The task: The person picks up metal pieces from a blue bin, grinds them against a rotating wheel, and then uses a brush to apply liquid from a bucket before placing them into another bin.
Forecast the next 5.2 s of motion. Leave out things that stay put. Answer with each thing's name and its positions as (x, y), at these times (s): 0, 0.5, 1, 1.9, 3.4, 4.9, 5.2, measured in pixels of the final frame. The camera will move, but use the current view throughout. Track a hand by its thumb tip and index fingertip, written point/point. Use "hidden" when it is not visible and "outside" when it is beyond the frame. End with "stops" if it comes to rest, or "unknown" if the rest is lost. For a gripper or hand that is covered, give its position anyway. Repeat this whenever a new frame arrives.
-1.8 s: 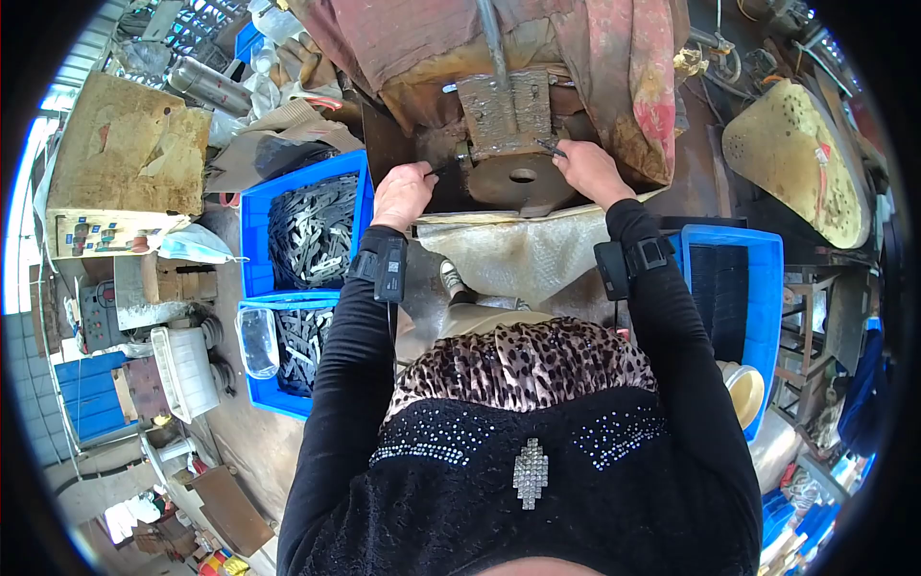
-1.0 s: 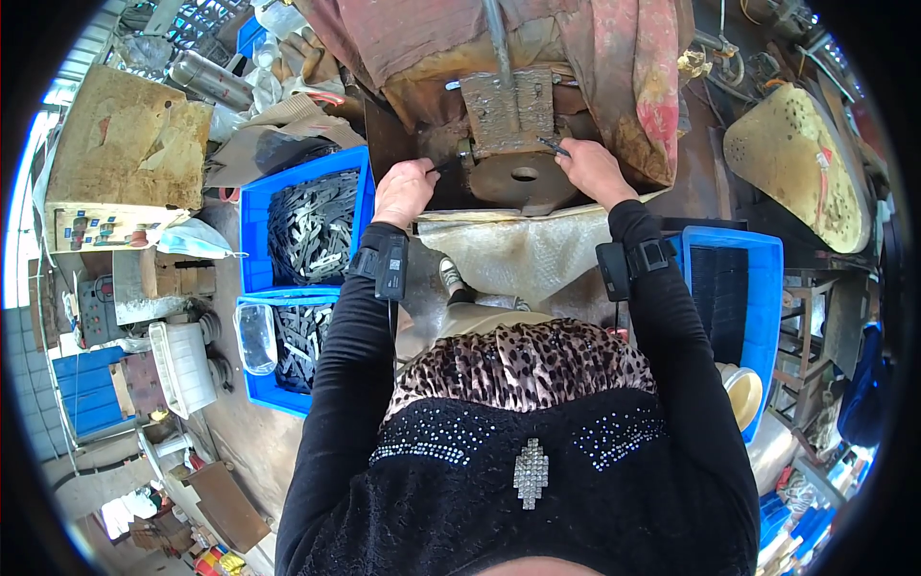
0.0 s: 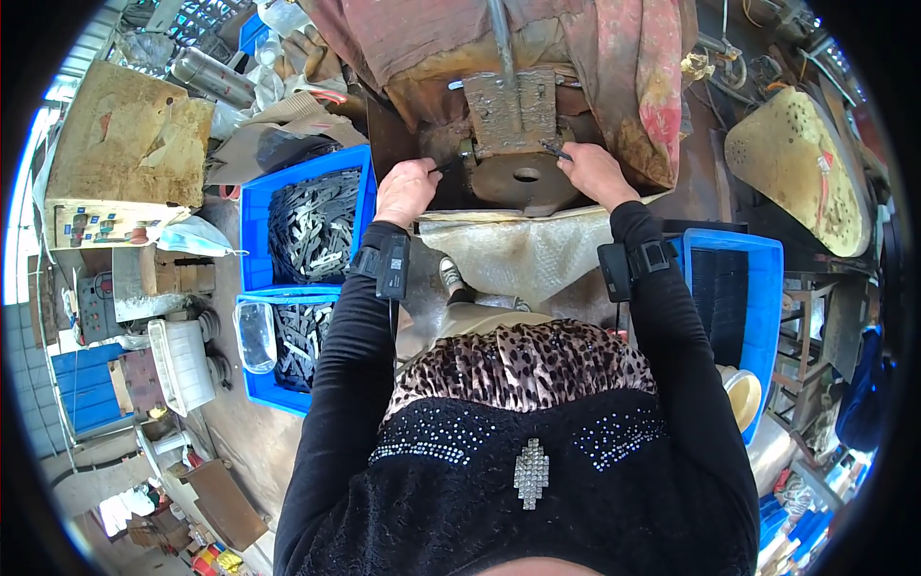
hinged metal clamp plate with lever handle: (511, 96) (511, 96) (511, 96) (511, 96) (511, 94) (532, 187) (532, 187)
bunch of dark metal blades: (558, 151) (558, 153) (558, 153) (558, 153) outside (567, 148) (583, 154)
flat dark metal blade: (443, 167) (445, 166) (445, 164) (446, 166) (452, 135) (515, 139) (469, 119)
flat dark metal blade: (456, 84) (456, 84) (456, 84) (456, 84) (456, 84) (532, 151) hidden
left hand: (439, 176)/(432, 171) (439, 176)/(432, 173) (439, 176)/(432, 173) (440, 175)/(432, 175) (430, 168)/(443, 157) (508, 170)/(515, 156) (456, 146)/(471, 123)

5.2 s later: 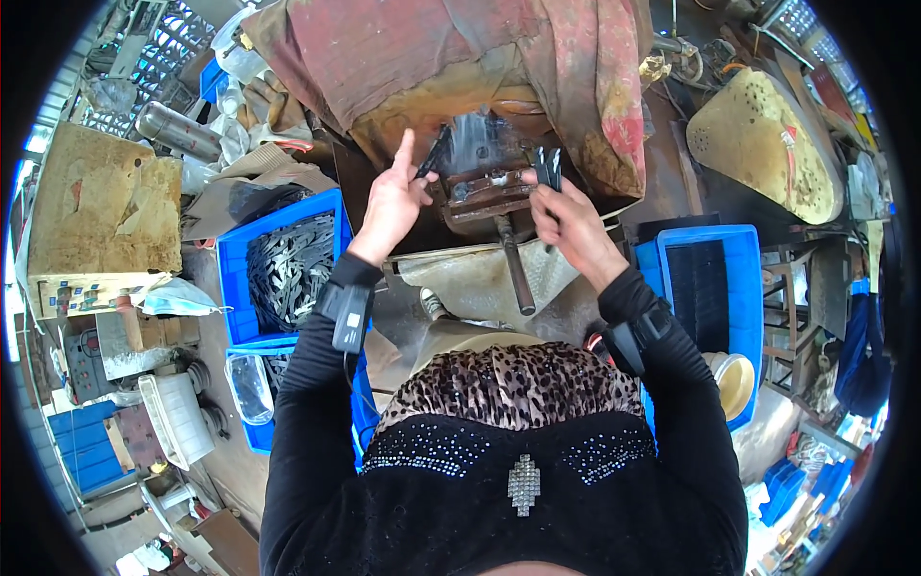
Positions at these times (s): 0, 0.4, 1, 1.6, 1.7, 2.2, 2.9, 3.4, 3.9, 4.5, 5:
hinged metal clamp plate with lever handle: (502, 216) (500, 214) (500, 215) (473, 139) (472, 128) (464, 120) (471, 124) stops
bunch of dark metal blades: (548, 179) (532, 304) (524, 327) (494, 66) (485, 38) (486, 24) (572, 161) (571, 170) (563, 169) (545, 159) (548, 157)
flat dark metal blade: (432, 154) (471, 178) (476, 179) (419, 121) stops
flat dark metal blade: hidden hidden hidden hidden hidden hidden hidden hidden (281, 273) (409, 178) (407, 179)
left hand: (423, 185)/(435, 159) (443, 183)/(465, 171) (440, 190)/(467, 177) (371, 225)/(380, 204) (369, 236)/(378, 213) (341, 269)/(346, 250) (283, 349)/(280, 336) (313, 313)/(312, 310) (286, 282)/(286, 276) (396, 210)/(413, 190) unknown
right hand: (541, 201)/(524, 190) (521, 328)/(510, 294) (518, 316)/(520, 304) (464, 93)/(473, 82) (457, 66)/(463, 57) outside/(455, 34) (564, 173)/(564, 173) (562, 185)/(564, 186) (553, 173)/(550, 174) (538, 172)/(531, 167) (538, 170)/(535, 168)

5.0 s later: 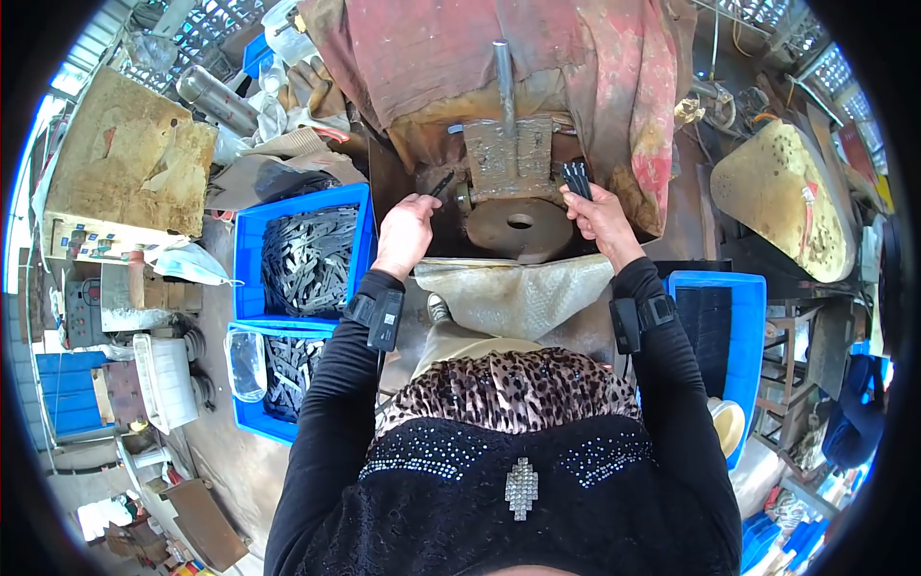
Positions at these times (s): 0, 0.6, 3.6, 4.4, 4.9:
bunch of dark metal blades: (578, 184) (578, 181) (578, 190) (489, 42) (482, 45)
right hand: (567, 196)/(564, 194) (567, 192)/(569, 196) (564, 203)/(573, 207) (481, 50)/(502, 42) (486, 54)/(501, 51)

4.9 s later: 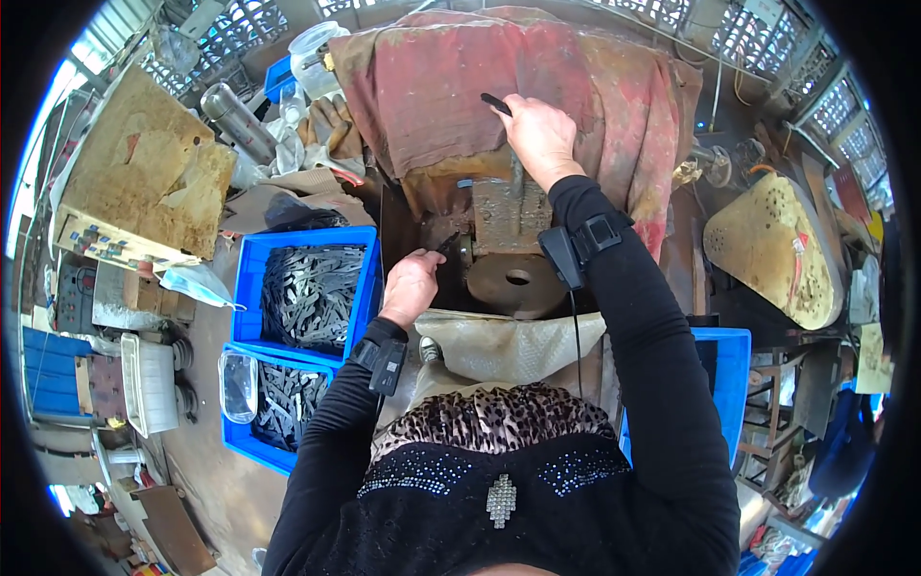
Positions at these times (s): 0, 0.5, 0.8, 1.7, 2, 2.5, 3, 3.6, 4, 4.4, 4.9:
hinged metal clamp plate with lever handle: (515, 202) (515, 204) (514, 203) (505, 238) (516, 226) (509, 204) (511, 202) (515, 284) (521, 311) (531, 320) (531, 320)
bunch of dark metal blades: (498, 105) (499, 104) (501, 103) (533, 205) (515, 146) (507, 97) (506, 95) (523, 314) (514, 377) (584, 282) (555, 263)
flat dark metal blade: (445, 243) (446, 248) (440, 247) (435, 242) (439, 244) (434, 245) (436, 243) (454, 213) (453, 233) (511, 235) (518, 267)
left hand: (431, 267)/(441, 261) (431, 273)/(442, 265) (429, 273)/(441, 266) (426, 263)/(439, 254) (425, 260)/(439, 252) (428, 266)/(442, 258) (428, 265)/(441, 258) (443, 232)/(454, 222) (437, 247)/(434, 245) (476, 256)/(469, 261) (510, 284)/(514, 279)
right hand: (501, 114)/(515, 113) (499, 112)/(514, 111) (499, 111)/(515, 110) (513, 201)/(528, 189) (504, 155)/(521, 151) (499, 106)/(517, 104) (500, 103)/(515, 102) (523, 320)/(527, 309) (509, 382)/(512, 373) (571, 283)/(566, 267) (542, 259)/(544, 248)

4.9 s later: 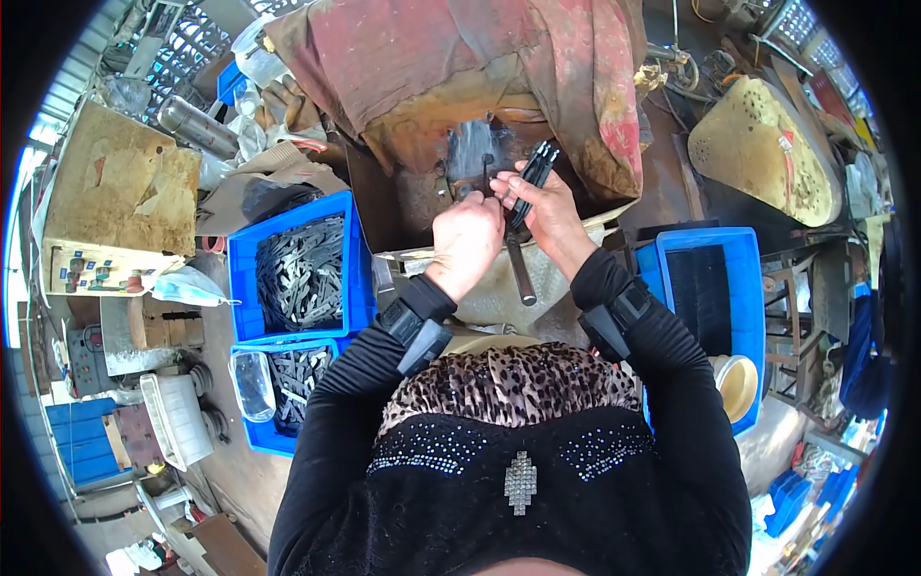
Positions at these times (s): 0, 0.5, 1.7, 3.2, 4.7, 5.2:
hinged metal clamp plate with lever handle: (509, 235) (509, 235) (482, 143) (484, 132) stops
bunch of dark metal blades: (532, 179) (544, 258) (498, 78) (519, 139) (530, 180) (680, 237)
flat dark metal blade: (486, 176) (448, 158) (431, 127) stops
left hand: (491, 209)/(494, 204) (435, 182)/(448, 163) (415, 210)/(420, 195) (474, 186)/(475, 177) (523, 179)/(534, 182) (454, 189)/(461, 176)
right hand: (517, 177)/(517, 166) (531, 273)/(527, 247) (472, 106)/(475, 95) (512, 173)/(515, 162) (537, 214)/(533, 203) (671, 241)/(669, 235)

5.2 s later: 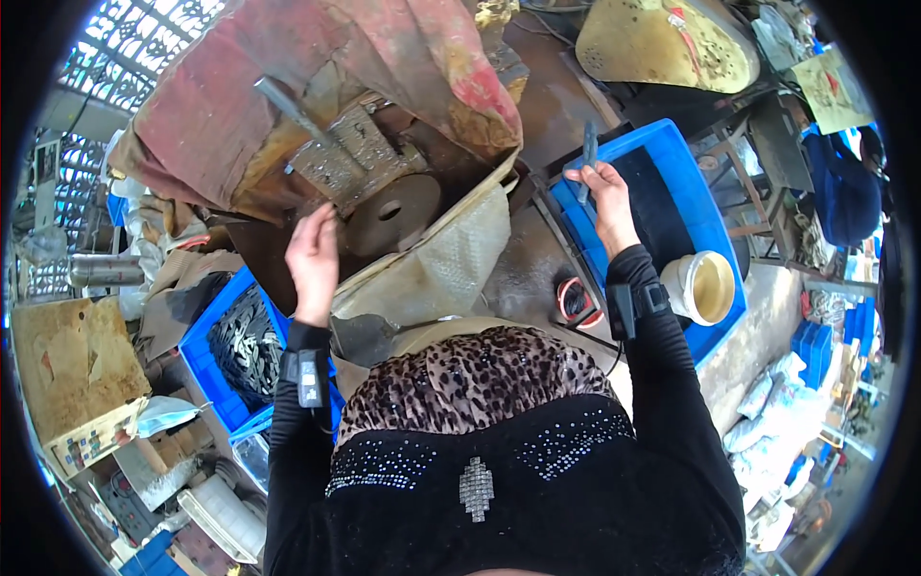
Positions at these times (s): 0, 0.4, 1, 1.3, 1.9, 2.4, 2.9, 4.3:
left hand: (332, 223)/(333, 206) (320, 240)/(321, 227) (326, 239)/(324, 228) (334, 235)/(330, 225) (277, 325)/(265, 308) (306, 461)/(303, 456) (332, 453)/(335, 454) (312, 262)/(313, 247)
right hand: (579, 169)/(575, 164) (585, 177)/(581, 175) (532, 83)/(529, 81) (302, 84)/(324, 50) (275, 59)/(304, 35) (293, 36)/(313, 18) (297, 38)/(317, 19) (263, 90)/(286, 84)

